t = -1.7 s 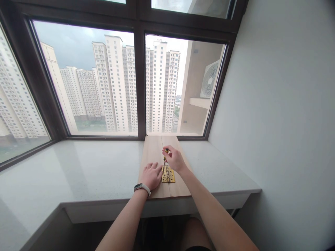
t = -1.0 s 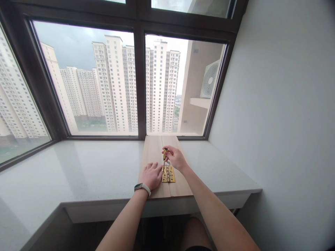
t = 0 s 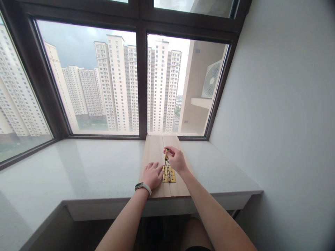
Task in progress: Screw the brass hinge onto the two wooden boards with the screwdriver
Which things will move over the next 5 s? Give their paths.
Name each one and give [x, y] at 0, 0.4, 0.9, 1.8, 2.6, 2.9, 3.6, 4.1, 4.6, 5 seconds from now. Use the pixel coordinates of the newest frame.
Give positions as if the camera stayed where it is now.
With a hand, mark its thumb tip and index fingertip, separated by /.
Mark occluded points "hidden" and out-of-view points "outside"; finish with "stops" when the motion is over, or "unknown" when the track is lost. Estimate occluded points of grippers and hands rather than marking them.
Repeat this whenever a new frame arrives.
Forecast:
yellow and black screwdriver: [166, 158] [165, 158] [166, 158] [166, 157] [173, 153] [174, 154] [171, 154] [170, 154] stops
right hand: [166, 151]/[164, 149] [163, 151]/[161, 149] [166, 150]/[164, 149] [164, 151]/[164, 150] [172, 149]/[173, 146] [174, 151]/[175, 149] [172, 149]/[173, 147] [170, 151]/[171, 148] stops

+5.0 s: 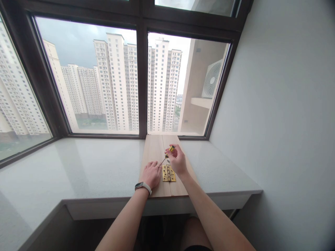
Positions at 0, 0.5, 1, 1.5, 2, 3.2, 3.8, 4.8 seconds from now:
yellow and black screwdriver: [168, 155] [163, 157] [163, 157] [163, 156] [172, 153] [176, 157] [173, 156] [176, 159]
right hand: [168, 150]/[169, 147] [163, 154]/[162, 148] [159, 158]/[161, 155] [161, 156]/[161, 154] [171, 148]/[172, 144] [174, 151]/[174, 147] [173, 151]/[172, 148] [177, 154]/[178, 155]

